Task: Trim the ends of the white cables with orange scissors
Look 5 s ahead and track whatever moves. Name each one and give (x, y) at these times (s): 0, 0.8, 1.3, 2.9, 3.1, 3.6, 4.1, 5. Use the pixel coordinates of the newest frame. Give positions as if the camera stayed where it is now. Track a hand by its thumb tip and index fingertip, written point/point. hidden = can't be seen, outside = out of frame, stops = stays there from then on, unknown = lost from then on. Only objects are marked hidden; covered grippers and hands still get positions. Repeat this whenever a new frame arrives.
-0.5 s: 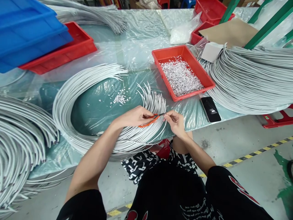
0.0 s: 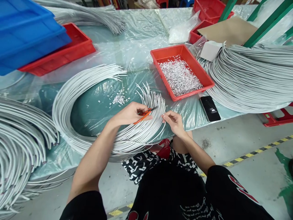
orange scissors: (146, 114) (151, 117) (152, 116) (122, 92) (123, 93) (128, 94) (131, 95) (150, 118)
white cable: (153, 138) (151, 143) (151, 142) (139, 145) (140, 144) hidden hidden hidden
left hand: (154, 119)/(144, 119) (162, 120)/(157, 122) (162, 121)/(158, 120) (125, 95)/(120, 98) (125, 95)/(122, 99) (131, 96)/(126, 100) (135, 97)/(129, 102) (155, 120)/(146, 125)
right hand: (164, 115)/(163, 120) (158, 122)/(160, 124) (159, 120)/(160, 122) (163, 144)/(163, 146) (162, 141)/(163, 142) (166, 130)/(165, 130) (164, 116)/(166, 113) (163, 116)/(159, 118)

